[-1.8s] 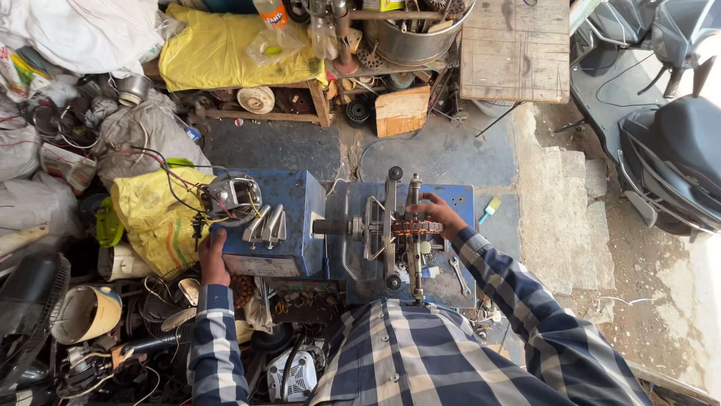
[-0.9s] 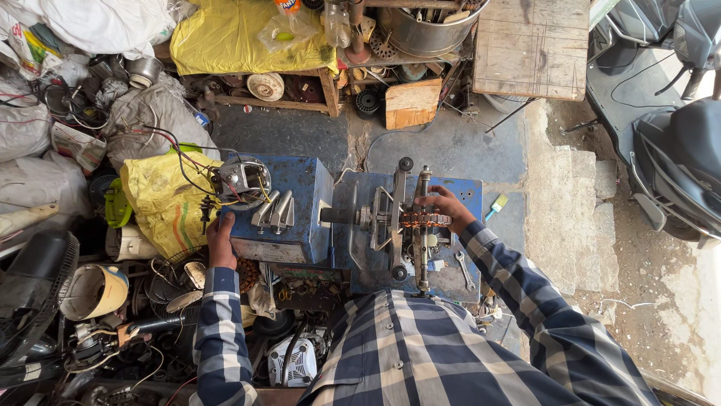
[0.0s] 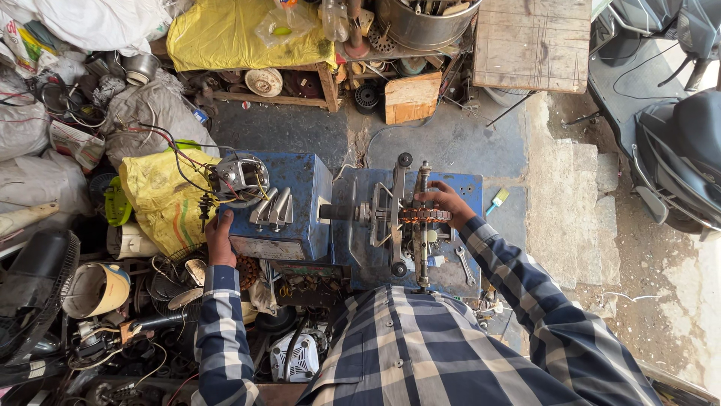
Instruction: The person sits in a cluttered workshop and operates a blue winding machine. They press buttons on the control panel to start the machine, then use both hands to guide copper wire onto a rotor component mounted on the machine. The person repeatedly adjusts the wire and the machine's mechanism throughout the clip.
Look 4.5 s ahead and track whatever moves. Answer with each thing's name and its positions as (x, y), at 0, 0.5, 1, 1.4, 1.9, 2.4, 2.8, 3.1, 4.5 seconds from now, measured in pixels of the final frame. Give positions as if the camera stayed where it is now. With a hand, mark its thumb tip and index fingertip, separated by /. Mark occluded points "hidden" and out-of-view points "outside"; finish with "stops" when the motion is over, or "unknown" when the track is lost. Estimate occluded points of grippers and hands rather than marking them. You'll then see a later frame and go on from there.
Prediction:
left hand: (229, 213)/(233, 213) (228, 216)/(232, 213) (230, 215)/(233, 213) (226, 214)/(222, 210) (220, 218)/(219, 209) (222, 225)/(218, 216) (228, 223)/(221, 219) stops

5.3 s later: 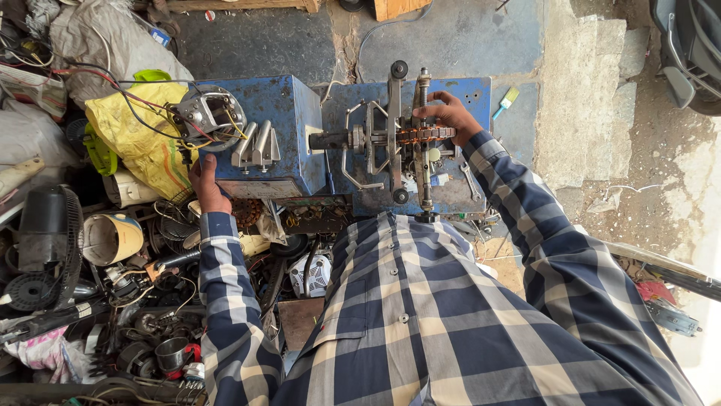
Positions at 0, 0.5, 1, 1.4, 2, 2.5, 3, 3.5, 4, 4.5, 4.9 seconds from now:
copper-wound rotor core: (426, 135) (437, 137) (444, 134) (443, 132) (444, 130) (436, 132) (452, 127) (447, 113) (444, 128) (443, 130) (429, 124)
left hand: (209, 157)/(200, 156) (363, 197)/(359, 189) (419, 151)/(414, 129) (432, 150)/(424, 154) (443, 100)/(435, 101) (432, 164)/(431, 156) (432, 131)/(422, 131) (424, 71)/(427, 67) (430, 79)/(422, 89) (430, 64)/(429, 65) (424, 62)/(425, 62)
right hand: (422, 114)/(426, 99) (423, 158)/(435, 137) (428, 138)/(447, 118) (454, 133)/(465, 109) (442, 137)/(448, 122) (455, 113)/(448, 117) (438, 155)/(442, 142) (381, 181)/(376, 161) (473, 114)/(467, 117) (450, 128)/(465, 117) (443, 129)/(436, 121)

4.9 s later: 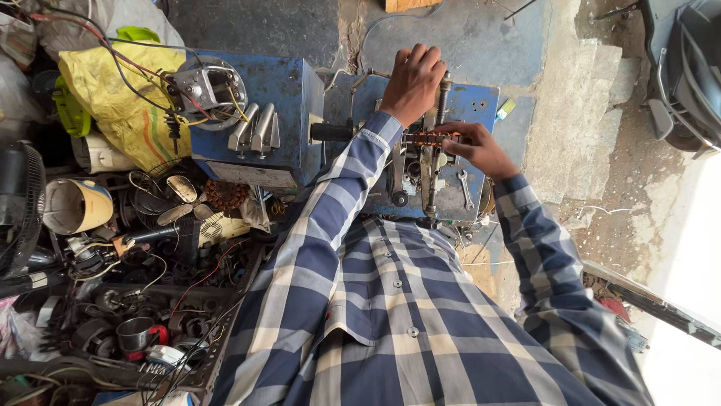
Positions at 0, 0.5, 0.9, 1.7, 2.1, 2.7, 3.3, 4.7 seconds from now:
left hand: (433, 75)/(435, 75) (436, 75)/(438, 72) (444, 76)/(451, 61) (177, 146)/(188, 144) (233, 198)/(212, 194) (340, 193)/(340, 200) (176, 168)/(171, 159) (191, 147)/(191, 139)
right hand: (446, 146)/(438, 136) (438, 145)/(433, 136) (433, 145)/(428, 135) (459, 100)/(448, 108) (437, 112)/(440, 103) (433, 108)/(434, 102) (434, 107)/(436, 103) (427, 114)/(438, 100)

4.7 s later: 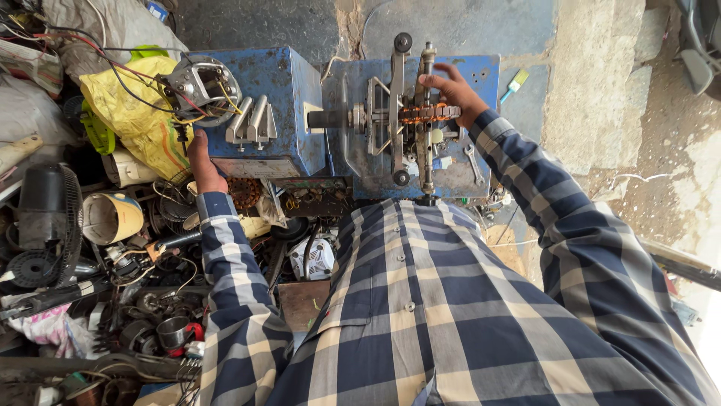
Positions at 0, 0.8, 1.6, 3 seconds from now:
copper-wound rotor core: (430, 114) (420, 114) (427, 109) (424, 95)
left hand: (199, 134)/(200, 129) (193, 127)/(202, 121) (202, 114)/(208, 111) (195, 100)/(203, 94)
right hand: (423, 82)/(435, 70) (415, 80)/(413, 75) (422, 74)/(417, 74) (422, 62)/(420, 60)

